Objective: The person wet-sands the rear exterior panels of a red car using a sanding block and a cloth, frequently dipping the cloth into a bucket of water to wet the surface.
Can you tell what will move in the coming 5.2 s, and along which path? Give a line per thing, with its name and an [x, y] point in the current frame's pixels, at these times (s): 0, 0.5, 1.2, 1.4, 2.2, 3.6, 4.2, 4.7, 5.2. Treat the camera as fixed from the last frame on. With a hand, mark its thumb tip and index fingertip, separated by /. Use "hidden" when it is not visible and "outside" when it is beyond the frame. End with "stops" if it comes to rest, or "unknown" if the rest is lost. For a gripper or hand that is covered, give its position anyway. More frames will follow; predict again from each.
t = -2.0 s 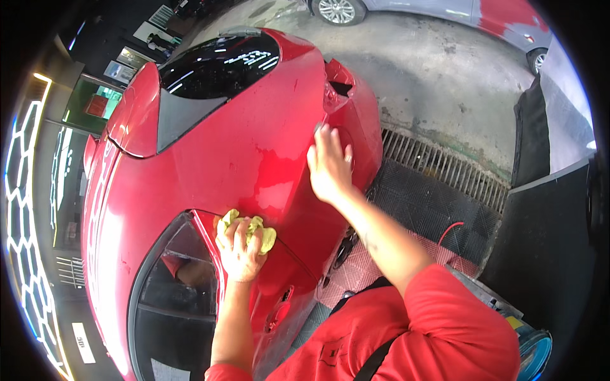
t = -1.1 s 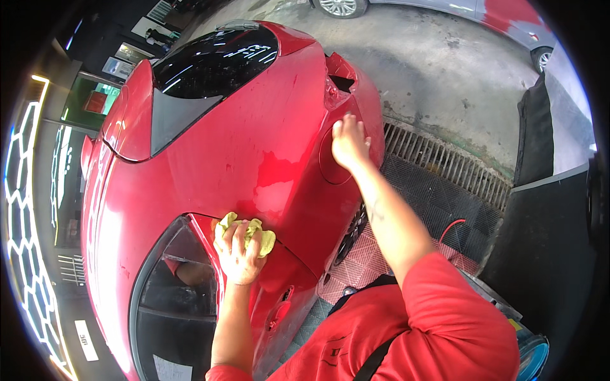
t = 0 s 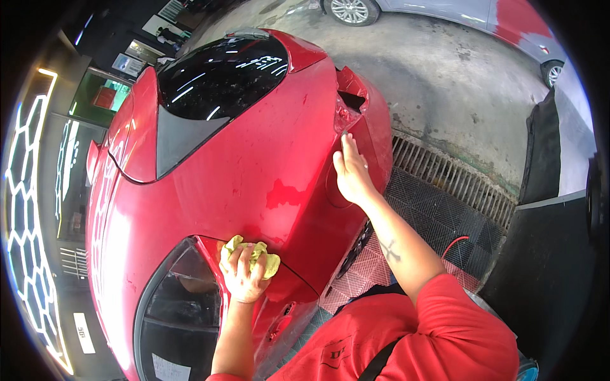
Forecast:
yellow cloth: [253, 256] [249, 249] [270, 207] [267, 188] [276, 183] [270, 189] [278, 186] [270, 191] [275, 187]
dark gray sanding block: [346, 138] [343, 129] [342, 191] [310, 260] hidden [350, 214] [366, 197] [319, 214] [354, 203]
left hand: [265, 265]/[263, 254] [266, 264]/[269, 252] [290, 216]/[281, 205] [280, 200]/[282, 185] [292, 203]/[293, 189] stops
right hand: [336, 152]/[347, 135] [331, 147]/[345, 126] [330, 207]/[344, 185] [292, 278]/[302, 257] [304, 260]/[321, 240] [323, 244]/[337, 225] [344, 208]/[359, 194] [311, 227]/[328, 206] [337, 212]/[353, 197]

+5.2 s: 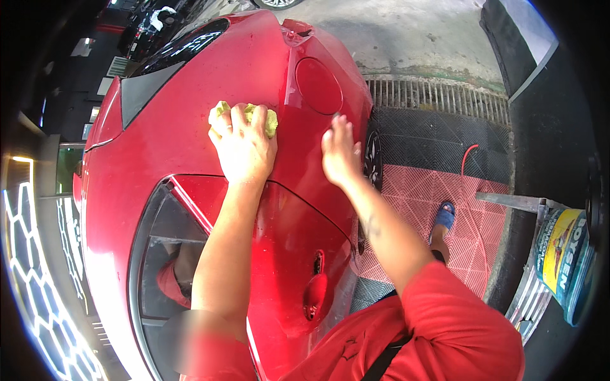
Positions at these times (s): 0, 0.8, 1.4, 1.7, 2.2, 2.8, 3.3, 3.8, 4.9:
yellow cloth: [245, 117] [243, 120] [242, 120] [242, 122] [244, 117] [240, 140] [239, 144] [237, 137] [236, 139]
dark gray sanding block: [337, 120] [332, 120] [316, 125] [302, 135] [344, 100] [339, 129] [347, 137] [359, 100] [355, 99]
left hand: [265, 129]/[261, 111] [264, 131]/[257, 112] [263, 127]/[258, 110] [263, 130]/[257, 114] [265, 126]/[258, 110] [258, 146]/[253, 127] [253, 151]/[251, 132] stops
right hand: [323, 133]/[335, 119] [319, 129]/[327, 118] [314, 141]/[322, 121] [299, 157]/[306, 133] [333, 119]/[342, 106] [333, 149]/[340, 132] [343, 146]/[348, 133] [352, 114]/[357, 109] [352, 115]/[356, 102]

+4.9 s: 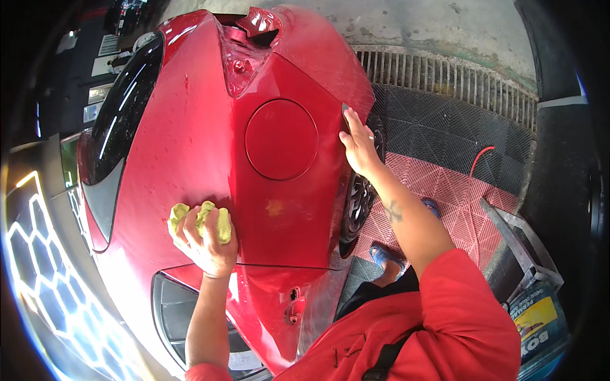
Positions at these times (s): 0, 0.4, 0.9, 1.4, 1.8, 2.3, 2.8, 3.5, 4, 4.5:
dark gray sanding block: [346, 112] [306, 87] [323, 173] [324, 151] [325, 138] [327, 111] [362, 96] [316, 158] [324, 135] [349, 112]
right hand: [340, 136]/[348, 114] [308, 116]/[313, 93] [313, 190]/[320, 162] [317, 175]/[323, 146] [317, 166]/[323, 138] [317, 148]/[325, 121] [361, 98]/[357, 88] [322, 174]/[326, 149] [319, 148]/[323, 121] [344, 124]/[350, 106]

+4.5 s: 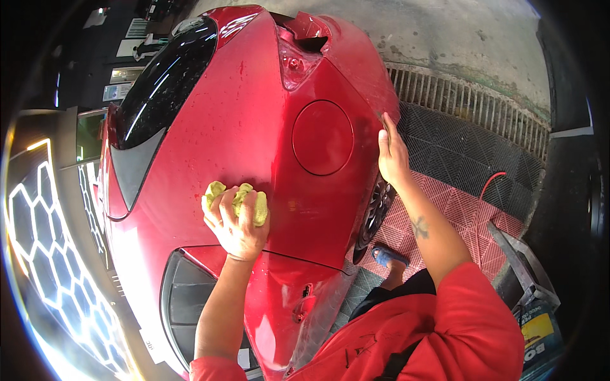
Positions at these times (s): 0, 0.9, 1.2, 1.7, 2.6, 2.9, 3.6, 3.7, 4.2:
yellow cloth: [236, 201] [239, 199] [239, 197] [237, 194] [239, 190] [240, 186] [243, 179] [240, 183] [239, 185]
dark gray sanding block: [385, 121] [329, 71] hidden hidden hidden [360, 127] [334, 248] [339, 225] hidden
left hand: [258, 203]/[253, 191] [262, 204]/[255, 190] [259, 204]/[255, 190] [256, 203]/[257, 190] [270, 194]/[257, 191] [273, 189]/[256, 188] [266, 179]/[248, 174] stops
right hand: [380, 131]/[385, 116] [332, 89]/[340, 70] [383, 124]/[387, 108] [315, 94]/[331, 76] [352, 89]/[357, 69] [353, 144]/[362, 123] [323, 255]/[334, 234] [327, 240]/[340, 218] [346, 221]/[361, 198]

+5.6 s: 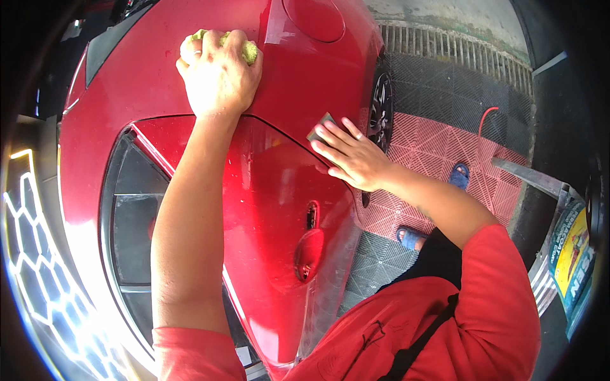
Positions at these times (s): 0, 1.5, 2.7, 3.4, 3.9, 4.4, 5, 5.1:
yellow cloth: [225, 47] [221, 55] [221, 49] [221, 49] [224, 64] stops
dark gray sanding block: [322, 129] [276, 79] [282, 15] [278, 20] [278, 46] outside outside outside
left hand: [248, 52]/[235, 45] [251, 55]/[240, 48] [249, 54]/[244, 32] [246, 56]/[245, 40] [248, 70]/[245, 55] stops
right hand: [316, 168]/[297, 137] [271, 105]/[277, 68] [272, 42]/[281, 19] [270, 45]/[278, 20] [275, 85]/[274, 53] [275, 23]/outside outside outside

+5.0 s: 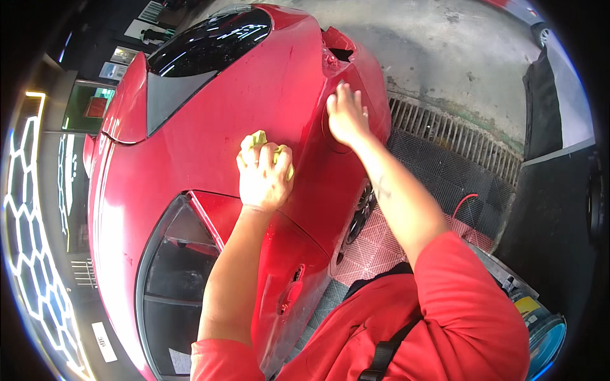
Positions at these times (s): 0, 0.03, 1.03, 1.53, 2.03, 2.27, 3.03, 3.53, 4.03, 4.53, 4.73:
dark gray sanding block: [341, 86] [342, 85] [318, 116] [326, 88] [330, 88] [332, 88] [332, 95] [331, 91] [329, 88] [308, 155] [319, 121]
right hand: [329, 97]/[343, 85] [326, 99]/[340, 87] [312, 137]/[319, 111] [317, 112]/[326, 90] [327, 89]/[336, 72] [327, 103]/[334, 87] [326, 103]/[336, 91] [340, 94]/[353, 94] [322, 114]/[330, 92] [300, 186]/[302, 155] [306, 158]/[313, 129]

